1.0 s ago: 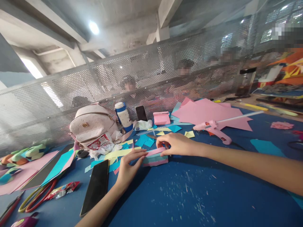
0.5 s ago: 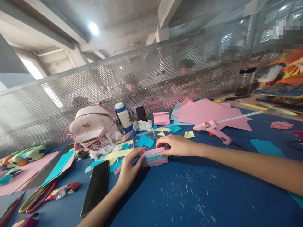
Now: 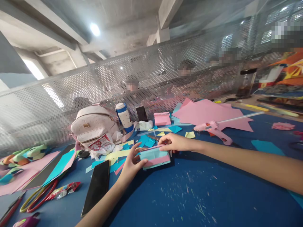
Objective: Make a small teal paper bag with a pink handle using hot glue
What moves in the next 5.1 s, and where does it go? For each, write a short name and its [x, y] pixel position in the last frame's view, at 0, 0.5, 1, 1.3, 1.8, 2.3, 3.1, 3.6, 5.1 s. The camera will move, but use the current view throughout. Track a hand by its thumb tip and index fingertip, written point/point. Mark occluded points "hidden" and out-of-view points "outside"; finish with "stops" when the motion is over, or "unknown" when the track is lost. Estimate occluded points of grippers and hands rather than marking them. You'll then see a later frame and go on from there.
teal paper bag with pink stripes: [155, 158] [149, 152] [152, 156] [153, 155] [154, 156] [158, 157] [160, 157] [156, 158] [153, 155]
small pink paper bag: [162, 119] [162, 119] [162, 119] [162, 119] [162, 119] [162, 119] [162, 119] [162, 119] [160, 107]
left hand: [147, 158]/[142, 142] [146, 156]/[146, 153] [148, 158]/[152, 154] [150, 157]/[154, 152] [150, 157]/[154, 153] [155, 162]/[156, 155] [157, 164]/[156, 155] [152, 159]/[152, 155] [149, 158]/[150, 154]
right hand: [159, 150]/[159, 149] [157, 151]/[156, 147] [157, 154]/[160, 154] [156, 155]/[160, 154] [157, 148]/[155, 147] [158, 147]/[153, 141] [158, 151]/[153, 143] [155, 151]/[150, 144] [158, 103]/[158, 102]

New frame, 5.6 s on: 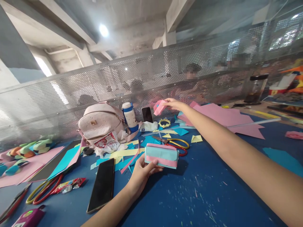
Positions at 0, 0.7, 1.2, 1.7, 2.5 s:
small pink paper bag: [160, 107] [164, 120] [164, 120] [164, 121] [165, 118]
right hand: [162, 105]/[163, 102] [165, 115]/[165, 114] unknown

